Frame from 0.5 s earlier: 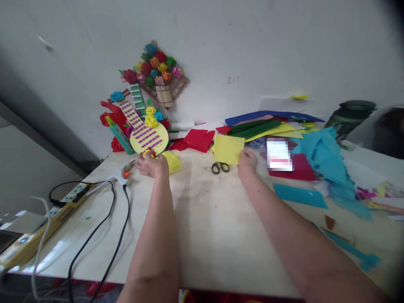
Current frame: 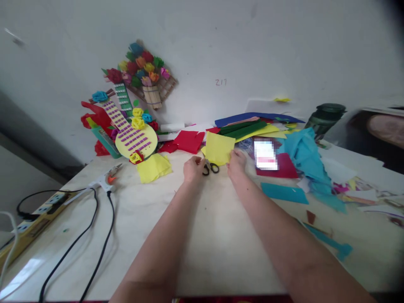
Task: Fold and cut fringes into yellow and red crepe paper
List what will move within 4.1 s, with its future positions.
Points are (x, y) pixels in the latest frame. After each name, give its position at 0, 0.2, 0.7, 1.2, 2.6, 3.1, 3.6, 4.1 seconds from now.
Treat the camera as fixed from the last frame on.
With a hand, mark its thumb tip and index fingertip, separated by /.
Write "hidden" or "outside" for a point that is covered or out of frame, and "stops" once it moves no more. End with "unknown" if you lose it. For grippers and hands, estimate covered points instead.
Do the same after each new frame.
yellow square paper template: (219, 149) (213, 152) (184, 159) (184, 158) (190, 159) (173, 153) (198, 155) (190, 162)
long yellow crepe paper strip: hidden hidden (212, 154) (212, 154) (212, 154) (201, 158) (207, 167) (202, 161)
black scissors: (210, 167) (210, 167) (205, 167) (207, 168) (236, 152) (239, 158) stops
left hand: (205, 159)/(203, 161) (201, 154)/(203, 159) (182, 156)/(180, 157) (180, 155)/(177, 158) (185, 156)/(184, 155) (167, 155)/(165, 152) (189, 156)/(192, 151) (186, 159)/(185, 157)
right hand: (232, 151)/(231, 151) (225, 153)/(223, 153) (208, 166)/(211, 163) (211, 172)/(209, 166) (226, 159)/(226, 159) (205, 167)/(201, 163) (217, 162)/(216, 158) (219, 163)/(219, 162)

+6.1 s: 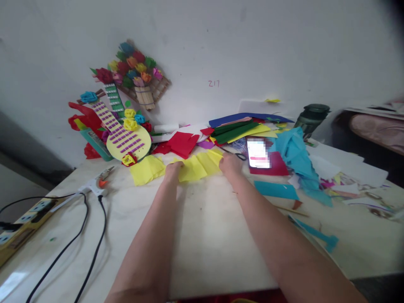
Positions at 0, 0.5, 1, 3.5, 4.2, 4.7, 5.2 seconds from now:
long yellow crepe paper strip: (202, 164) (206, 164) (209, 165) stops
left hand: (184, 164)/(179, 163) (184, 165)/(179, 165) (185, 164)/(184, 164) (171, 169)/(170, 171) (170, 176)/(167, 168) (165, 168)/(163, 165) (166, 175)/(167, 173)
right hand: (224, 159)/(223, 158) (235, 156)/(234, 154) (221, 157)/(219, 154) unknown

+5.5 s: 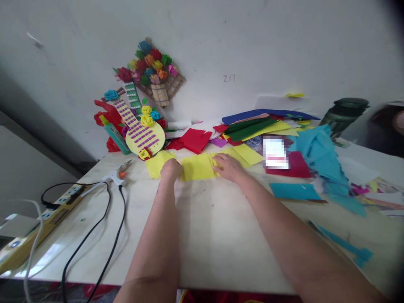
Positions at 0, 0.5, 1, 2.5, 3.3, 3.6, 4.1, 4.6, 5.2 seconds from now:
left hand: (180, 170)/(180, 167) (181, 169)/(181, 166) (186, 168)/(186, 167) (189, 164)/(187, 162) (187, 162)/(186, 156) (185, 164)/(186, 155) (186, 163)/(187, 156) (187, 164)/(187, 157) (187, 163)/(189, 160)
right hand: (215, 167)/(214, 159) (232, 159)/(232, 158) (227, 158)/(225, 153) (203, 167)/(198, 160) (193, 168)/(191, 162) (191, 169)/(190, 161) (190, 170)/(188, 162) (192, 170)/(187, 161) (195, 176)/(187, 167)

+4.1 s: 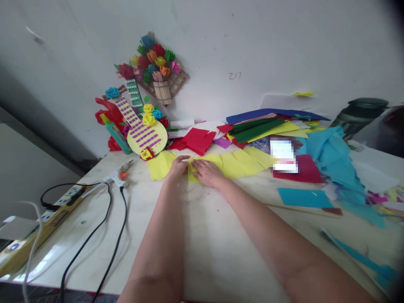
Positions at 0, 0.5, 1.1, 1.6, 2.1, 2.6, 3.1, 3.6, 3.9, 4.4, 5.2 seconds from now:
right hand: (193, 172)/(192, 163) (195, 172)/(191, 163) (199, 179)/(190, 169) (198, 176)/(189, 170) (195, 184)/(191, 173) (196, 178)/(195, 177) (193, 176)/(193, 178) (193, 178)/(193, 180) (192, 178)/(192, 181) (197, 172)/(197, 159) unknown

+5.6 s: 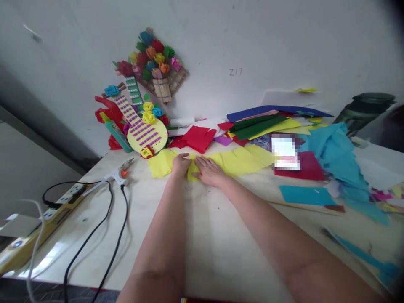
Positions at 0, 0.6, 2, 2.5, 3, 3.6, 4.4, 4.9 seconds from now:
right hand: (194, 172)/(195, 160) (194, 174)/(193, 161) (203, 175)/(191, 164) (203, 174)/(190, 168) (204, 174)/(190, 169) (204, 174)/(190, 166) (195, 174)/(191, 164) (195, 175)/(193, 163)

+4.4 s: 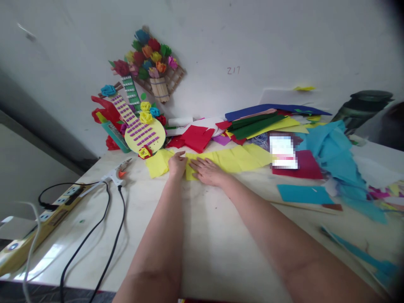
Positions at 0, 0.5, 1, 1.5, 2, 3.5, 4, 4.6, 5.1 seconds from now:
long yellow crepe paper strip: (229, 161) (231, 160) (231, 159) (228, 159) (231, 159) (233, 158) (234, 157) (237, 156) (237, 156)
left hand: (187, 159)/(185, 153) (191, 160)/(187, 162) (191, 161)/(188, 161) (188, 157)/(183, 161) (194, 161)/(188, 161) unknown
right hand: (193, 174)/(189, 164) (193, 174)/(191, 162) (194, 172)/(193, 161) (197, 167)/(198, 158) unknown

